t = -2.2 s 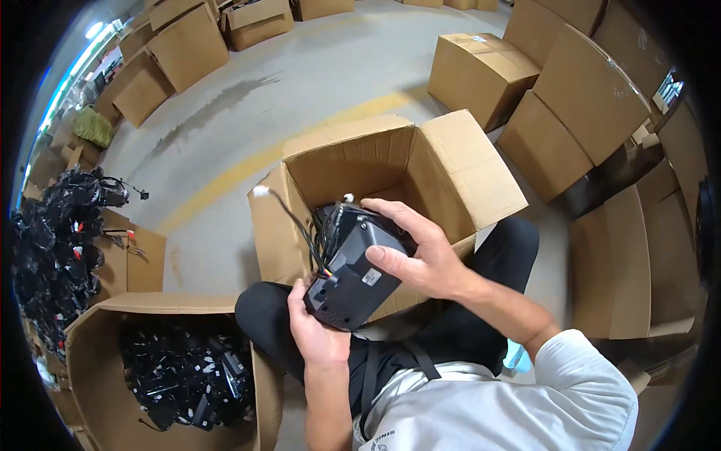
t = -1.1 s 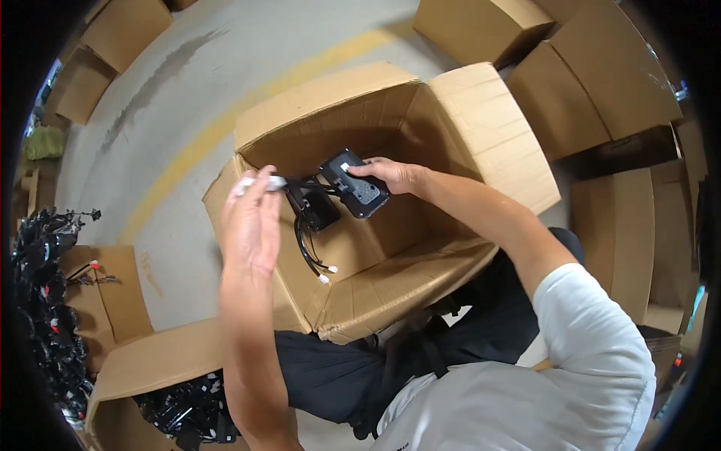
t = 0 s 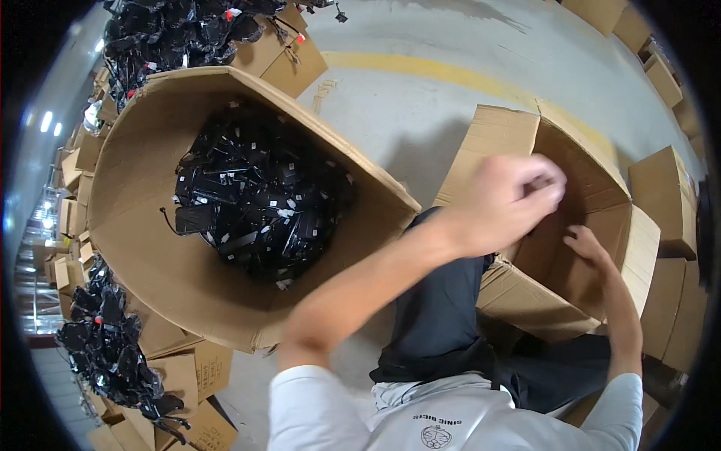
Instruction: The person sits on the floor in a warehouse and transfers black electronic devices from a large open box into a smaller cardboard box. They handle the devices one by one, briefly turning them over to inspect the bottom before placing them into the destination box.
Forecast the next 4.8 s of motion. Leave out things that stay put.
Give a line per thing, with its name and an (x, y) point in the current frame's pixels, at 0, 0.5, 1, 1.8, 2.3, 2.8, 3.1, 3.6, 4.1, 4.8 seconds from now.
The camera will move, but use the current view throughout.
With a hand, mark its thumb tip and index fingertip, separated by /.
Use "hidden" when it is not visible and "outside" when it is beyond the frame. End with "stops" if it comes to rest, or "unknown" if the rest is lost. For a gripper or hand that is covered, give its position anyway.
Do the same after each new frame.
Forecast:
black electronic device with cables: hidden (278, 241) (325, 201) (495, 186) (522, 200) (600, 198) (623, 165) (549, 230) (542, 227) hidden
black electronic device with cables: hidden hidden hidden (231, 233) (501, 245) (595, 209) (617, 173) (551, 230) (545, 228) hidden
left hand: (543, 183)/(541, 185) (310, 263)/(304, 239) (317, 227)/(326, 199) (240, 247)/(230, 238) (451, 236)/(427, 162) (563, 177)/(551, 148) (579, 229)/(578, 216) (560, 185)/(570, 169) (561, 181)/(567, 164) (593, 185)/(591, 171)
right hand: (564, 238)/(566, 231) (591, 275)/(593, 264) (507, 236)/(501, 209) (524, 234)/(529, 196) (568, 245)/(547, 213) (623, 233)/(624, 209) (640, 180)/(623, 174) (560, 235)/(553, 236) (553, 239)/(546, 241) (544, 227)/(545, 223)

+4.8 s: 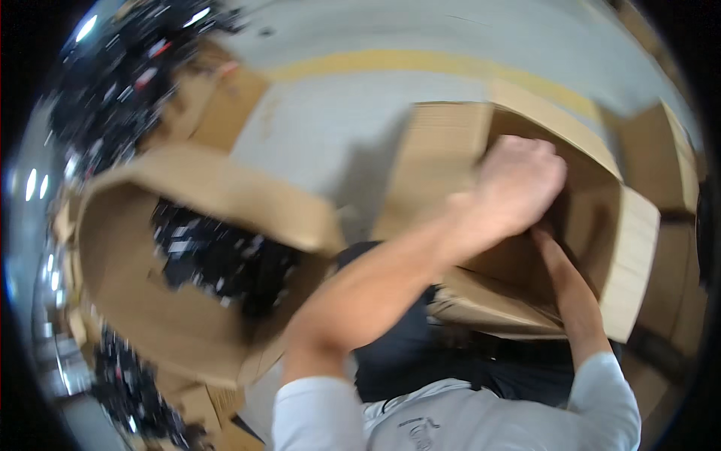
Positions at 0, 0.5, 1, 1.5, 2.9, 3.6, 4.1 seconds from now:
black electronic device with cables: hidden hidden hidden (188, 282) outside (507, 287) (429, 299)
black electronic device with cables: hidden hidden hidden hidden hidden (268, 305) (229, 293)
left hand: (546, 194)/(542, 176) (227, 275)/(223, 273) (217, 268)/(223, 273) (187, 294)/(183, 289) (309, 421)/(345, 389) (268, 328)/(254, 305) (199, 319)/(200, 285)
right hand: (520, 209)/(521, 203) (535, 225)/(534, 224) (530, 254)/(532, 250) (513, 260)/(515, 247) (421, 450)/(395, 379) (500, 333)/(507, 251) (476, 295)/(471, 273)

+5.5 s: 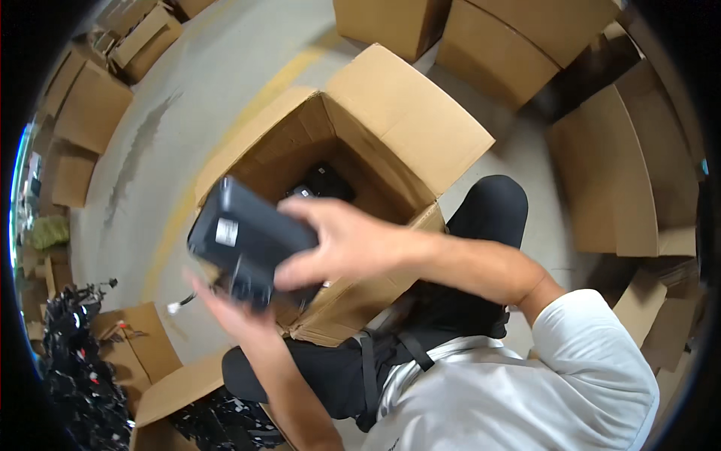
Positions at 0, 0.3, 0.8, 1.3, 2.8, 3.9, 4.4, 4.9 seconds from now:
black electronic device with cables: (255, 253) (330, 165) (349, 168) (351, 170) (352, 175) hidden hidden hidden
black electronic device with cables: (255, 239) (330, 159) (350, 164) (352, 166) (353, 172) hidden hidden hidden
left hand: (188, 274)/(221, 246) (302, 186)/(306, 194) (349, 187)/(344, 193) (342, 190)/(340, 199) (279, 230)/(303, 244) (271, 419)/(258, 391) (278, 406)/(265, 412) (235, 447)/(243, 448)
right hand: (284, 286)/(269, 230) (322, 173)/(340, 163) (351, 177)/(368, 163) (349, 171)/(367, 176) (358, 173)/(364, 182) (321, 238)/(314, 228) (341, 263)/(339, 249) (293, 276)/(293, 265)

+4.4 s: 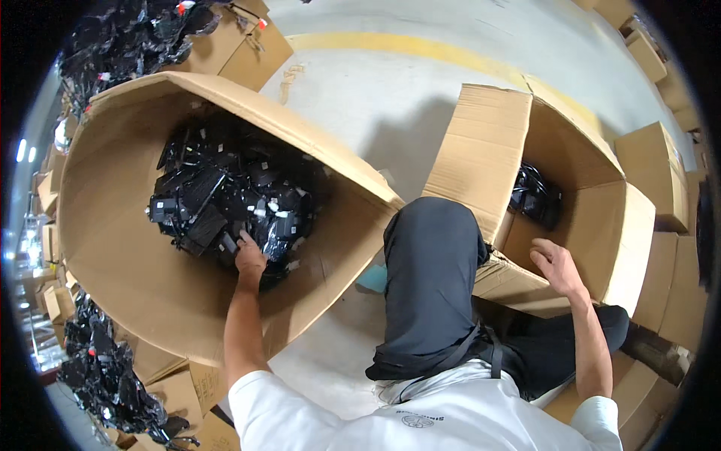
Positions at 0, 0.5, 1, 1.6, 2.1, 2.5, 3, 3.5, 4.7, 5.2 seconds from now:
black electronic device with cables: hidden (249, 270) (221, 271) (264, 321) (338, 230) (328, 217) (236, 235) (325, 257) (501, 280) (551, 239)
black electronic device with cables: hidden hidden hidden hidden hidden (364, 252) (368, 304) (387, 270) (500, 293) (549, 236)
left hand: (266, 252)/(247, 241) (220, 252)/(225, 262) (149, 273)/(161, 286) (206, 315)/(202, 296) (299, 219)/(319, 221) (316, 226)/(345, 219) (320, 339)/(350, 284) (341, 330)/(304, 270) (501, 292)/(508, 273) (591, 294)/(578, 239)
right hand: (534, 256)/(533, 245) (533, 225)/(529, 217) (424, 294)/(410, 259) (214, 321)/(223, 296) (325, 31)/(306, 129) (296, 8)/(261, 112) (203, 175)/(229, 196) (429, 327)/(423, 268) (591, 276)/(585, 258) (643, 251)/(636, 218)

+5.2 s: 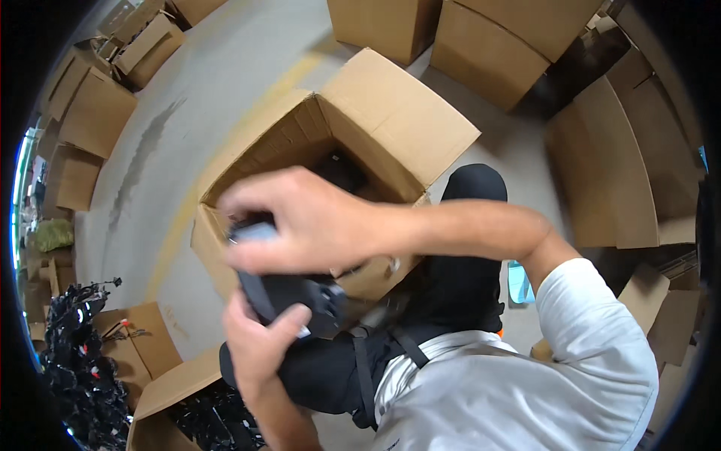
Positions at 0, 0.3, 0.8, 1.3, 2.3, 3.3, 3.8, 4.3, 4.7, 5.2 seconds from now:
black electronic device with cables: (276, 280) (215, 180) (364, 223) (377, 220) (362, 202) stops
black electronic device with cables: (268, 286) (210, 182) (362, 224) (375, 221) (363, 206) stops
black electronic device with cables: hidden hidden hidden hidden hidden (209, 419) (197, 411) (202, 403) (229, 423) (218, 414)
black electronic device with cables: hidden hidden hidden hidden hidden hidden hidden (229, 440) (237, 442) (196, 425)
left hand: (297, 306)/(266, 273) (212, 195)/(211, 180) (363, 223)/(359, 218) (376, 220)/(358, 205) (205, 381)/(215, 386) (206, 429)/(197, 415) (298, 422)/(298, 422) outside/(232, 450) outside (239, 449)/(206, 423)
right hand: (243, 248)/(240, 209) (298, 192)/(296, 188) (302, 143)/(314, 162) (316, 143)/(318, 143) (344, 122)/(352, 123) (190, 420)/(190, 409) (195, 409)/(190, 396) (194, 397)/(195, 387) (188, 389)/(214, 407) (213, 422)/(185, 384)

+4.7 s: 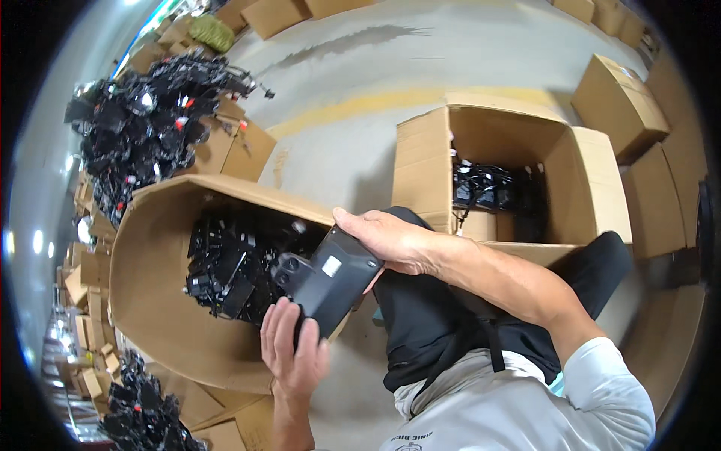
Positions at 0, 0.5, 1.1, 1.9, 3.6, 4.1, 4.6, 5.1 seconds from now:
black electronic device with cables: (335, 280) (418, 255) (511, 155) (490, 236) hidden hidden hidden hidden
black electronic device with cables: (315, 304) (375, 242) (502, 147) (487, 236) hidden hidden hidden hidden
black electronic device with cables: hidden hidden hidden hidden hidden (238, 297) (235, 290) (234, 256)
left hand: (317, 331)/(300, 315) (376, 311)/(326, 257) (514, 188)/(471, 147) (494, 236)/(490, 235) (253, 291)/(249, 292) (258, 283)/(253, 300) (248, 283)/(245, 294) (210, 272)/(207, 275)
right hand: (334, 213)/(326, 254) (480, 249)/(448, 195) (534, 108)/(529, 86) (525, 204)/(521, 197) (546, 197)/(536, 181) (546, 231)/(542, 215) (538, 234)/(534, 221) (406, 211)/(395, 183)

